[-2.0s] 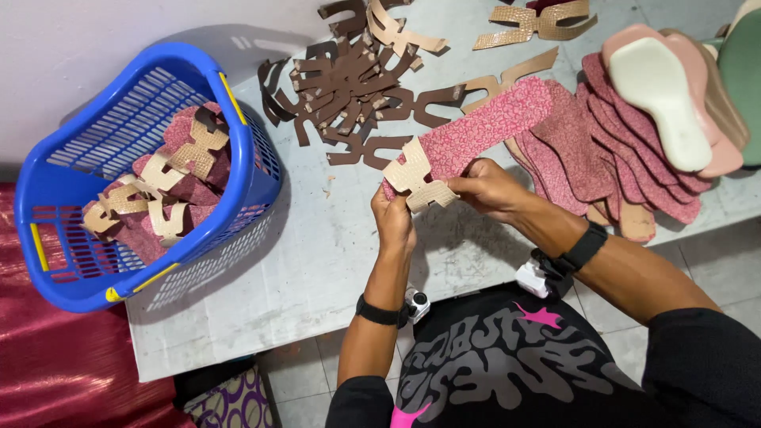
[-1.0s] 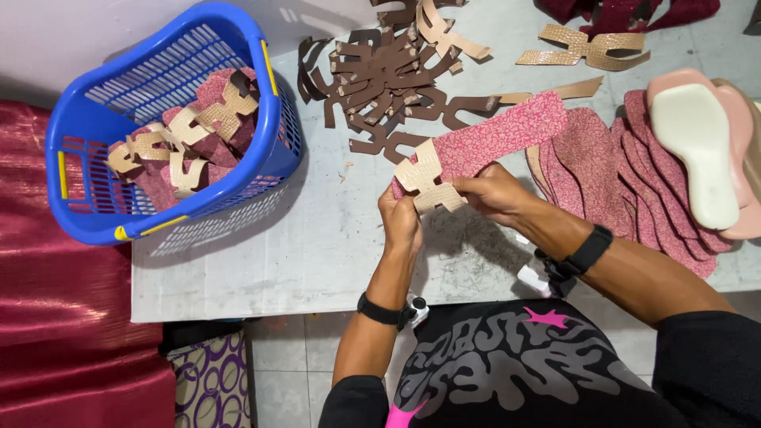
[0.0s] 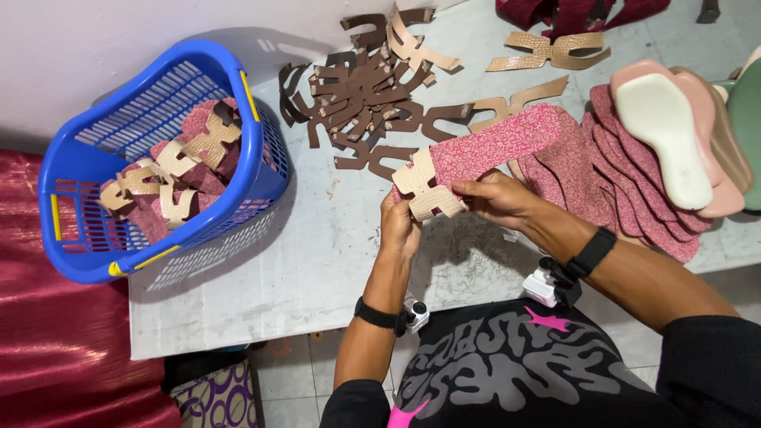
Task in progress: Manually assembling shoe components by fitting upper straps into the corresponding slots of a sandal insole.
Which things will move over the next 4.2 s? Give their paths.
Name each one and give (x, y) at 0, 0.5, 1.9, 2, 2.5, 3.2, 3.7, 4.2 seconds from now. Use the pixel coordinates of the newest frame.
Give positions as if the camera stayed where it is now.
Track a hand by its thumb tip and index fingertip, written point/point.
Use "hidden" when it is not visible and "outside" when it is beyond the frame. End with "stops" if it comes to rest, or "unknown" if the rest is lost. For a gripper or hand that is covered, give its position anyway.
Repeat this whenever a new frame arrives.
pink insole with beige H-shaped strap: (476, 155) (483, 150) (475, 151) (474, 149) (468, 148) (402, 170) (272, 187) (88, 144)
left hand: (417, 191)/(417, 172) (425, 185)/(424, 170) (418, 183)/(418, 172) (418, 182)/(418, 170) (411, 180)/(415, 169) (346, 189)/(350, 180) (231, 178)/(232, 172) (67, 117)/(64, 105)
right hand: (459, 183)/(450, 190) (460, 187)/(450, 181) (456, 190)/(454, 191) (456, 190)/(454, 190) (450, 181)/(442, 180) (423, 214)/(421, 228) (303, 162)/(301, 156) (99, 103)/(90, 94)

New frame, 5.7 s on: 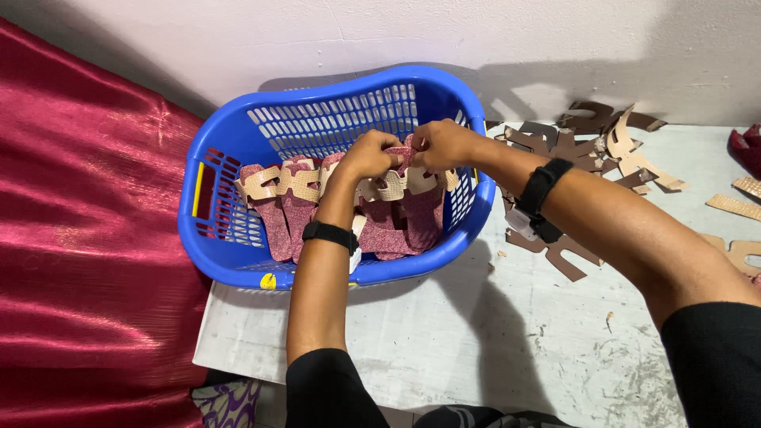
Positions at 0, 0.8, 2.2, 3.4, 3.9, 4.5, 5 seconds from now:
pink insole with beige H-shaped strap: (383, 200) (383, 203) (366, 191) stops
darker pink patterned insole: outside outside outside outside (678, 325) (671, 330) (726, 342)
left hand: (401, 159)/(401, 157) (396, 159)/(397, 146) (534, 300)/(537, 298) (742, 355)/(729, 349) (694, 336)/(686, 341) (687, 343)/(677, 348) (737, 357)/(714, 356)
right hand: (415, 164)/(419, 152) (414, 168)/(417, 152) (732, 353)/(733, 340) outside outside outside outside

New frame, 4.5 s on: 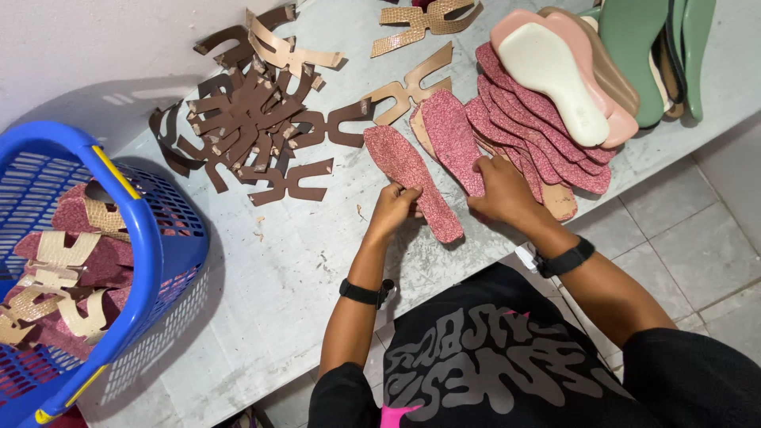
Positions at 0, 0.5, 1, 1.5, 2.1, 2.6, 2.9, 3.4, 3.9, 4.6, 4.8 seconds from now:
darker pink patterned insole: (411, 181) (456, 159) (458, 155) (448, 154) (433, 152) stops
pink patterned insole: (454, 143) (513, 140) (519, 146) (460, 158) (239, 239) (234, 269) (229, 268) (232, 243) (235, 222) (219, 234) (213, 238)
dark brown H-shaped strap: hidden hidden hidden hidden hidden hidden hidden hidden (213, 113) (251, 128) (259, 131)
left hand: (419, 187)/(421, 193) (458, 170)/(453, 176) (454, 165)/(459, 180) (420, 141)/(447, 154) (239, 233)/(255, 217) (226, 268)/(234, 251) (223, 265)/(235, 253) (230, 234)/(243, 227) (235, 217)/(246, 211) (216, 228)/(229, 220) (210, 233)/(222, 223)
right hand: (471, 199)/(477, 168) (516, 196)/(528, 162) (523, 203)/(533, 170) (477, 220)/(483, 180) (265, 294)/(258, 260) (261, 265)/(264, 248) (289, 223)/(295, 211) (310, 154)/(317, 145) (279, 133)/(287, 128) (262, 136)/(240, 114) (269, 135)/(247, 115)

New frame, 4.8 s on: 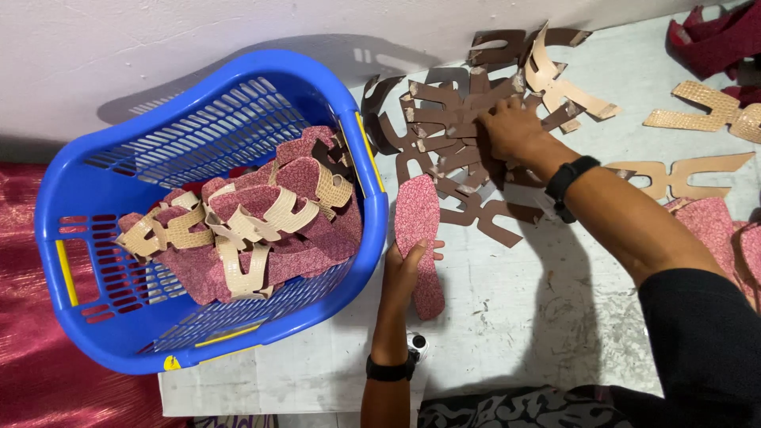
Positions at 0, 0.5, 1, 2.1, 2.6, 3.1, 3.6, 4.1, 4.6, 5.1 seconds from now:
pink patterned insole: (420, 245) (422, 247) (427, 255) (433, 295) (431, 272) (452, 250) (500, 237) (539, 233) (536, 247) (518, 351)
maroon fabric upper strap: hidden hidden hidden hidden hidden hidden (687, 53) (706, 36) (726, 130) (583, 311)
dark brown H-shaped strap: (497, 143) (546, 165) (544, 166) (560, 155) (556, 165) (549, 161) (560, 173) stops
left hand: (424, 240)/(429, 230) (425, 242)/(431, 233) (431, 249)/(437, 240) (439, 292)/(444, 280) (437, 272)/(441, 263) (458, 250)/(463, 245) (509, 236)/(510, 228) (549, 227)/(549, 221) (546, 246)/(549, 235) (522, 329)/(547, 320)
right hand: (498, 150)/(480, 117) (549, 150)/(549, 141) (563, 168)/(575, 166) (606, 146)/(626, 128) (555, 140)/(559, 132) (572, 148)/(571, 143) (684, 76)/(683, 76) (688, 39)/(691, 54) (736, 151)/(741, 103) (605, 318)/(584, 296)

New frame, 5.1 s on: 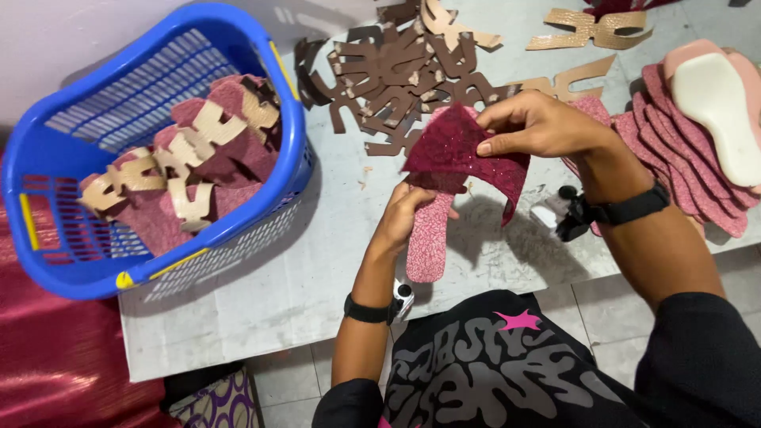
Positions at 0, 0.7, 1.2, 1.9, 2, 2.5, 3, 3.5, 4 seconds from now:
pink patterned insole: (432, 214) (434, 236) (445, 233) (442, 230) (440, 228) (429, 222) (439, 212) (438, 214) (439, 218)
maroon fabric upper strap: (466, 152) (437, 186) (440, 191) (430, 187) (431, 192) (419, 190) (427, 180) (429, 190) (442, 211)
left hand: (430, 191)/(451, 183) (432, 222)/(455, 215) (437, 216)/(457, 217) (430, 215)/(446, 214) (429, 215)/(445, 213) (420, 212)/(423, 196) (427, 207)/(433, 195) (443, 215)/(443, 200) (416, 209)/(438, 211)
right hand: (481, 151)/(468, 143) (452, 187)/(454, 163) (454, 185)/(477, 152) (447, 183)/(454, 167) (452, 179)/(451, 171) (457, 212)/(447, 168) (454, 202)/(453, 165) (457, 200)/(448, 172) (435, 188)/(439, 183)

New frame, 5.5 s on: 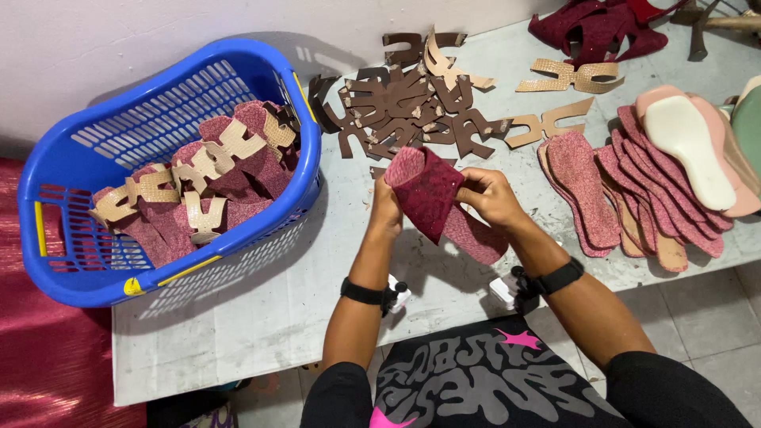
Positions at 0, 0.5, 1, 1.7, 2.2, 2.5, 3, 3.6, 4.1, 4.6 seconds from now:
pink patterned insole: (446, 206) (455, 204) (458, 196) (457, 205) (452, 206) (460, 216) (478, 195) (478, 196) (481, 207) (473, 210)
maroon fabric upper strap: (428, 193) (428, 195) (434, 188) (430, 192) (424, 196) (434, 201) (477, 180) stops
left hand: (411, 171)/(418, 162) (415, 173)/(414, 166) (421, 166)/(422, 163) (416, 172)/(416, 169) (409, 170)/(411, 170) (422, 175)/(423, 175) (404, 158)/(406, 156) (444, 199)/(424, 175) (438, 195)/(430, 182) (437, 193)/(438, 185)
right hand: (452, 193)/(448, 187) (453, 193)/(445, 189) (452, 179)/(448, 176) (455, 192)/(459, 193) (451, 205)/(455, 205) (454, 196)/(446, 192) (481, 175)/(481, 168) (488, 175)/(488, 169) (492, 182)/(488, 173) (487, 188)/(484, 178)

